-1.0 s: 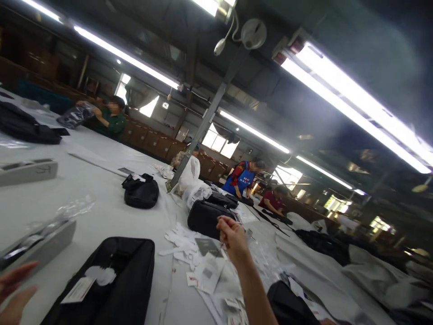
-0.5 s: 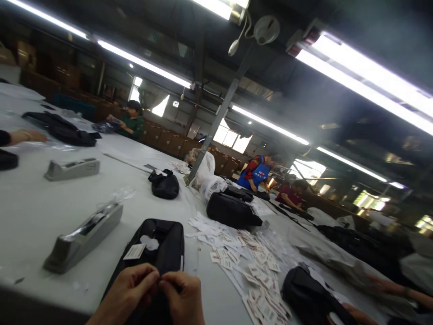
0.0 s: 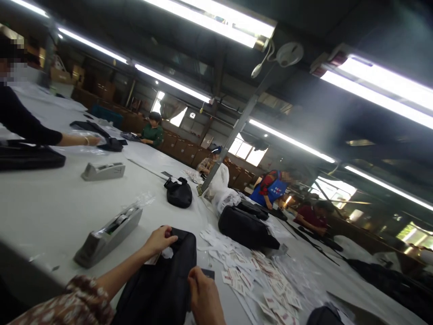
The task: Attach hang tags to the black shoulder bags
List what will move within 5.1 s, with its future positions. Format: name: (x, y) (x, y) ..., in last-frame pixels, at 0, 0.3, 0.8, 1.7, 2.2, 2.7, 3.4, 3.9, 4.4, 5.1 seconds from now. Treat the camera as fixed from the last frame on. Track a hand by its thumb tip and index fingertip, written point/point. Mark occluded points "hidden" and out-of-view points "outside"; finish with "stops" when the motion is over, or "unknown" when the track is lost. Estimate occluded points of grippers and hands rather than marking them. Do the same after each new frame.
black shoulder bag with barcode label: (162, 275) (163, 269) (164, 262) stops
black and white hang tag set: (207, 276) (173, 273) (171, 267) (199, 276) (176, 272) (175, 270) (175, 269) (174, 269) (176, 263) (170, 249)
left hand: (174, 236)/(172, 232) (169, 246)/(169, 240) (173, 243)/(172, 238) (174, 245)/(172, 243) (172, 243)/(172, 243) (173, 243)/(176, 241) (174, 240)/(174, 241) (174, 244)/(175, 245) (172, 230)/(173, 234) (177, 225)/(176, 231)
right hand: (194, 276)/(188, 280) (187, 256)/(183, 261) (184, 247)/(180, 251) (181, 245)/(177, 247) (185, 249)/(180, 251) (186, 247)/(181, 251) (184, 245)/(180, 247) (184, 244)/(179, 247) (185, 241)/(182, 239) (183, 229)/(180, 232)

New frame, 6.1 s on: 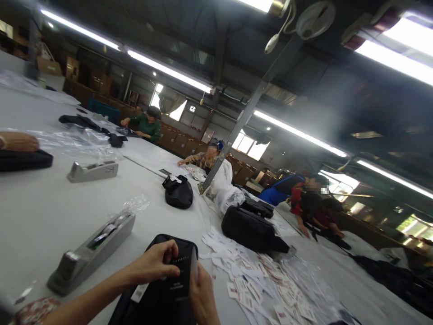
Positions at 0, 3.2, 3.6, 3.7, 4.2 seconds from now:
black shoulder bag with front buckle: (251, 231) (251, 231) (251, 231) (251, 231) (253, 222)
left hand: (173, 272)/(174, 260) (167, 208)/(169, 211) (198, 244)/(193, 248) (208, 228)/(208, 229) unknown

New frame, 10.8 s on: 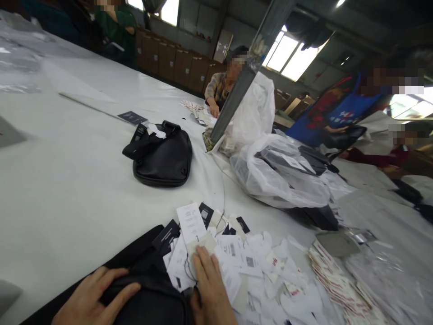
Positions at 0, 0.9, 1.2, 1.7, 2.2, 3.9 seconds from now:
bunch of hang tags: (193, 244) (190, 307) stops

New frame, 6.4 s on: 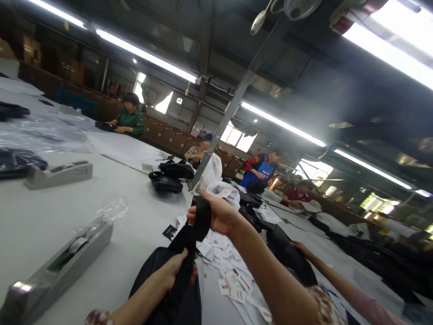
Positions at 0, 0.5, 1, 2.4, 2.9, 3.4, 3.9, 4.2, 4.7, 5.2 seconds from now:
black shoulder bag with front buckle: (166, 289) (169, 312) (169, 312) (157, 302) (157, 298) (156, 295) (146, 323) outside outside outside
white paper strip: hidden hidden hidden hidden (224, 262) (207, 313) outside (161, 321) outside (139, 281)
left hand: (194, 245)/(198, 256) (190, 257)/(197, 256) (188, 252)/(186, 258) (156, 297)/(150, 304) unknown
right hand: (203, 186)/(199, 200) (324, 294)/(311, 262) (196, 312)/(189, 322) (226, 306)/(219, 309) (224, 266)/(225, 266) (212, 287)/(208, 281) outside outside/(173, 318) (172, 324)/outside (151, 291)/(151, 301)

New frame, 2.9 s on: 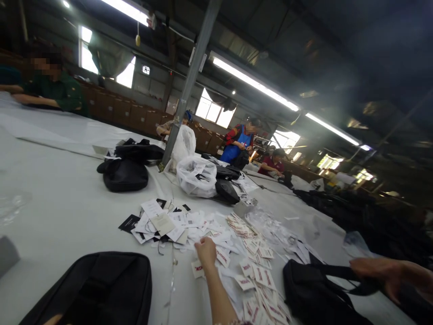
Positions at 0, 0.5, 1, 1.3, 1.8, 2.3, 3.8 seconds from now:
black shoulder bag with front buckle: outside (85, 317) outside outside outside outside outside
white paper strip: (198, 240) (160, 321) outside outside outside (22, 324) outside
right hand: (198, 244)/(199, 244) (168, 285)/(166, 275) outside outside outside outside (49, 306)/outside

